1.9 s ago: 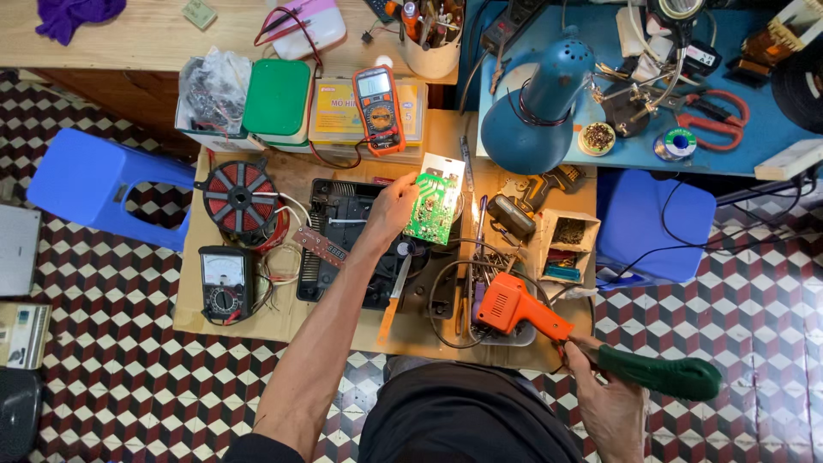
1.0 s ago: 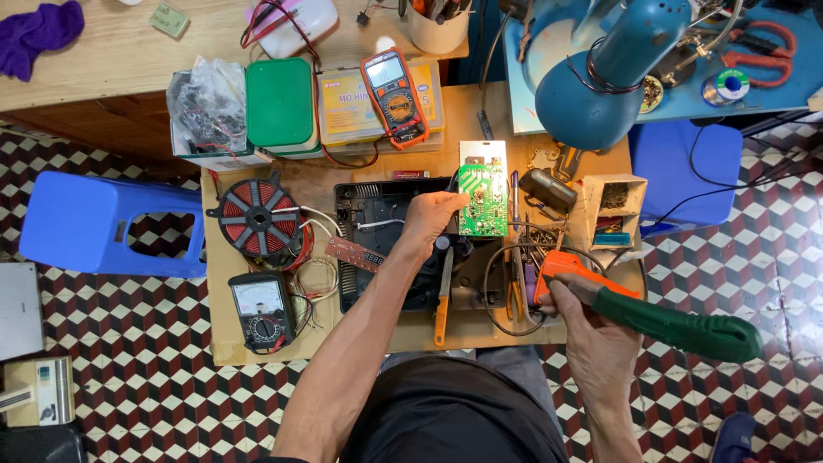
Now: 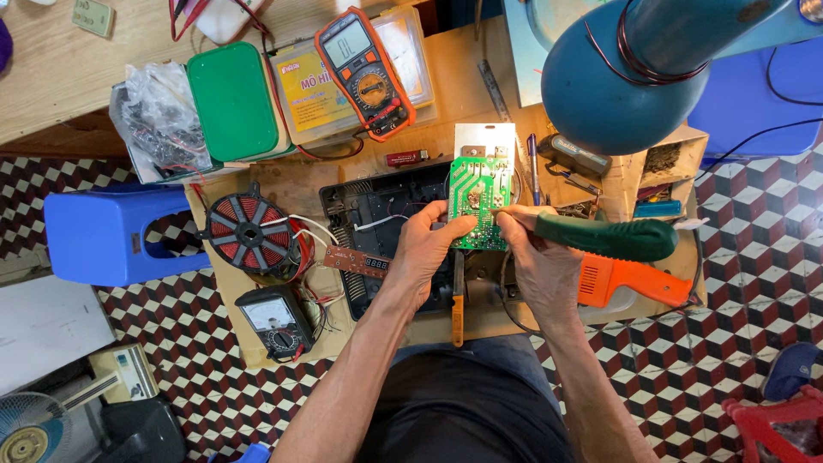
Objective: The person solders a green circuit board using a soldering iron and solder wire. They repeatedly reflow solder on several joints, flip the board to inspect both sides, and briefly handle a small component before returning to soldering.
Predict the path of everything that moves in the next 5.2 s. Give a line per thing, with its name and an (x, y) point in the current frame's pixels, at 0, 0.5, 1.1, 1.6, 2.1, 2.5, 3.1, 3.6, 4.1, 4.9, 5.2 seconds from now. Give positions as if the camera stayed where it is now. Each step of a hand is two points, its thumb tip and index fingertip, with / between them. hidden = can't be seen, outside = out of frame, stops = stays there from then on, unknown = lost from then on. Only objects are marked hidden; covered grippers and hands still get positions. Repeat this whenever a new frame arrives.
green circuit board with heat sink: (482, 190) (484, 191) (485, 194) (485, 196) (485, 197) (484, 197) (484, 197) (485, 199) (517, 197) (560, 216) (567, 211)
green-handled utility knife: (594, 233) (584, 230) (576, 231) (573, 230) (574, 229) (571, 228) (588, 224) (616, 237) (606, 259) (613, 252) (612, 249)
left hand: (473, 218)/(472, 208) (473, 220)/(475, 213) (474, 224)/(473, 218) (471, 222)/(473, 221) (471, 223)/(469, 227) (469, 224)/(469, 225) (469, 221)/(471, 220) (473, 222)/(476, 222) (515, 246)/(504, 219) (576, 309)/(575, 261) (579, 306)/(575, 267)
right hand: (505, 221)/(505, 215) (497, 222)/(499, 216) (493, 224)/(497, 219) (490, 225)/(493, 221) (489, 226)/(494, 223) (490, 225)/(492, 221) (498, 219)/(495, 213) (523, 220)/(522, 210) (563, 226)/(548, 211) (594, 231)/(554, 203) (585, 223)/(541, 202)

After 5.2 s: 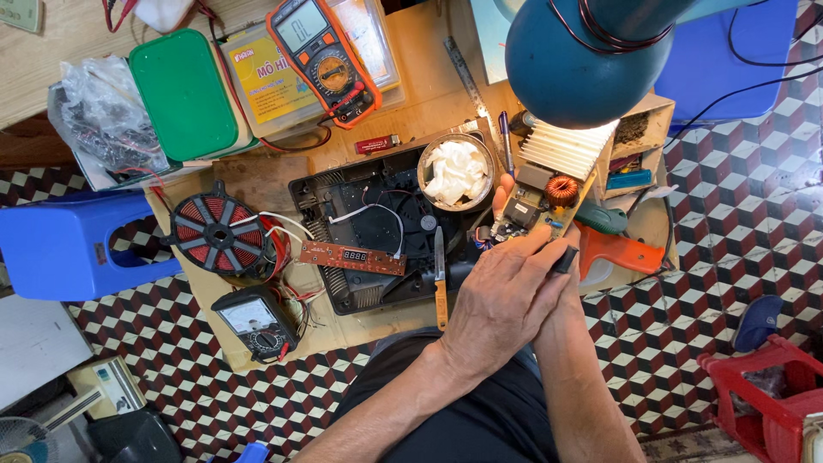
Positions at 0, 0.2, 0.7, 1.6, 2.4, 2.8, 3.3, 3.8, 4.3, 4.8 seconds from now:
green circuit board with heat sink: (549, 183) (548, 182) (534, 183) (519, 176) (541, 177) (558, 176) (559, 172) (559, 174) (553, 171) (534, 177)
green-handled utility knife: (598, 217) (599, 209) (587, 186) (570, 164) (606, 141) hidden hidden hidden hidden (599, 173)
left hand: (565, 282)/(560, 242) (522, 237)/(508, 196) (521, 216)/(524, 183) (508, 209)/(510, 180) (529, 210)/(517, 171) (539, 209)/(531, 172) (542, 205)/(538, 168) (545, 209)/(535, 168) (535, 202)/(526, 164) (557, 250)/(526, 203)
right hand: (569, 192)/(523, 173) (564, 192)/(533, 173) (543, 186)/(525, 180) (531, 183)/(513, 175) (548, 181)/(517, 155) (552, 175)/(520, 157) (555, 177)/(519, 156) (544, 175)/(521, 157) (547, 172)/(517, 154) (531, 184)/(503, 170)

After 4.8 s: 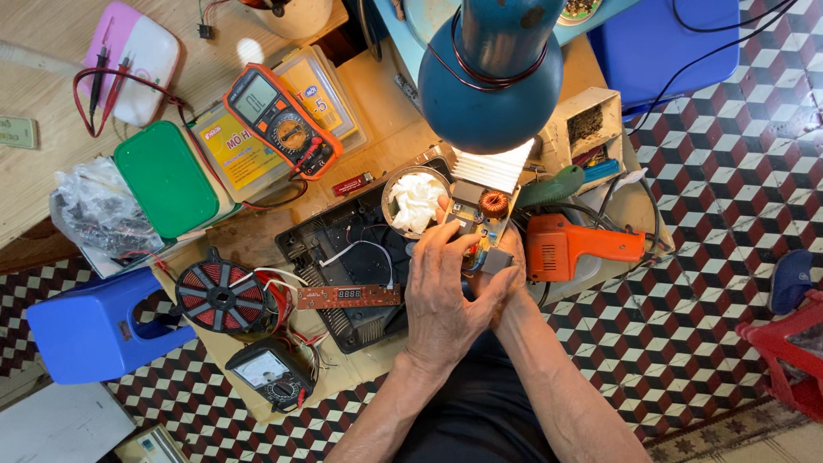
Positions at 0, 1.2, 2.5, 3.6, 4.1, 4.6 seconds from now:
green circuit board with heat sink: (484, 206) (418, 205) (423, 208) stops
green-handled utility knife: (549, 189) (551, 198) (502, 229) (537, 262) (498, 235) (474, 252)
left hand: (514, 275)/(474, 236) (379, 233)/(399, 223) (414, 235)/(416, 230) (401, 229)/(416, 227) (404, 227)/(414, 228) (407, 228)/(417, 231)
right hand: (488, 210)/(461, 201) (482, 212)/(463, 206) (431, 225)/(433, 217) (449, 231)/(447, 218) (428, 225)/(429, 214) (419, 234)/(418, 223)

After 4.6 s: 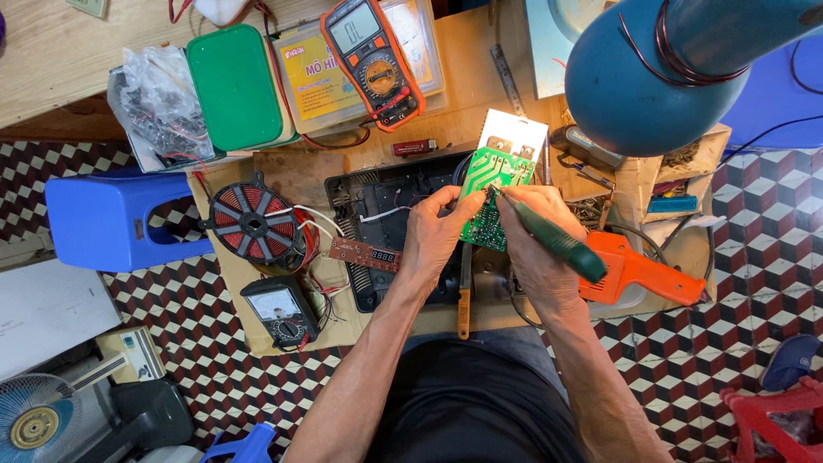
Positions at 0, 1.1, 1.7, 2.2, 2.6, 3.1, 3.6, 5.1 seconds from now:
green-handled utility knife: (553, 238) (570, 241) (583, 236) (555, 237) (566, 227) (564, 230) (574, 227) (561, 216)
left hand: (479, 196)/(482, 203) (482, 193)/(483, 200) (480, 190)/(486, 196) (483, 190)/(490, 193) (482, 188)/(488, 192) (482, 190)/(489, 193) (484, 192)/(488, 197) (482, 186)/(487, 184)

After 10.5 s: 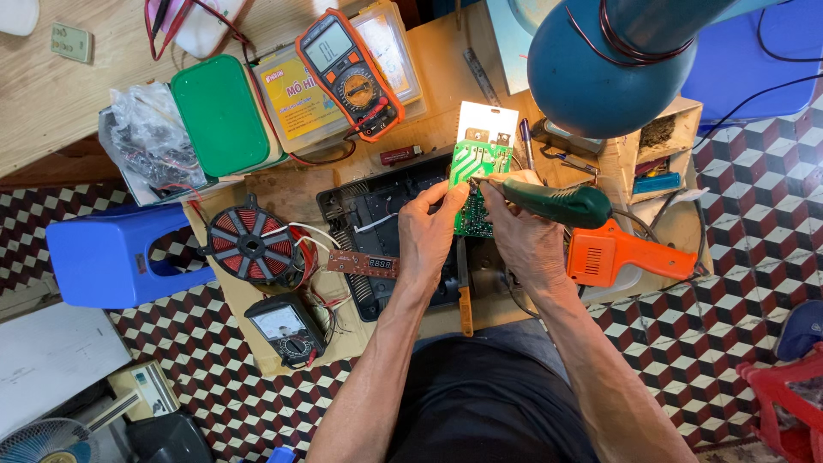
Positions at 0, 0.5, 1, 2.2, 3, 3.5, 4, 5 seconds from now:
green-handled utility knife: (547, 201) (547, 197) (542, 204) (540, 211) (500, 234) (552, 225) (562, 196) (564, 200)
right hand: (481, 200)/(481, 183) (481, 189)/(480, 180) (479, 199)/(483, 189) (498, 200)/(489, 186) (479, 194)/(483, 182) (491, 196)/(494, 187) (494, 195)/(495, 184) (494, 188)/(498, 180)

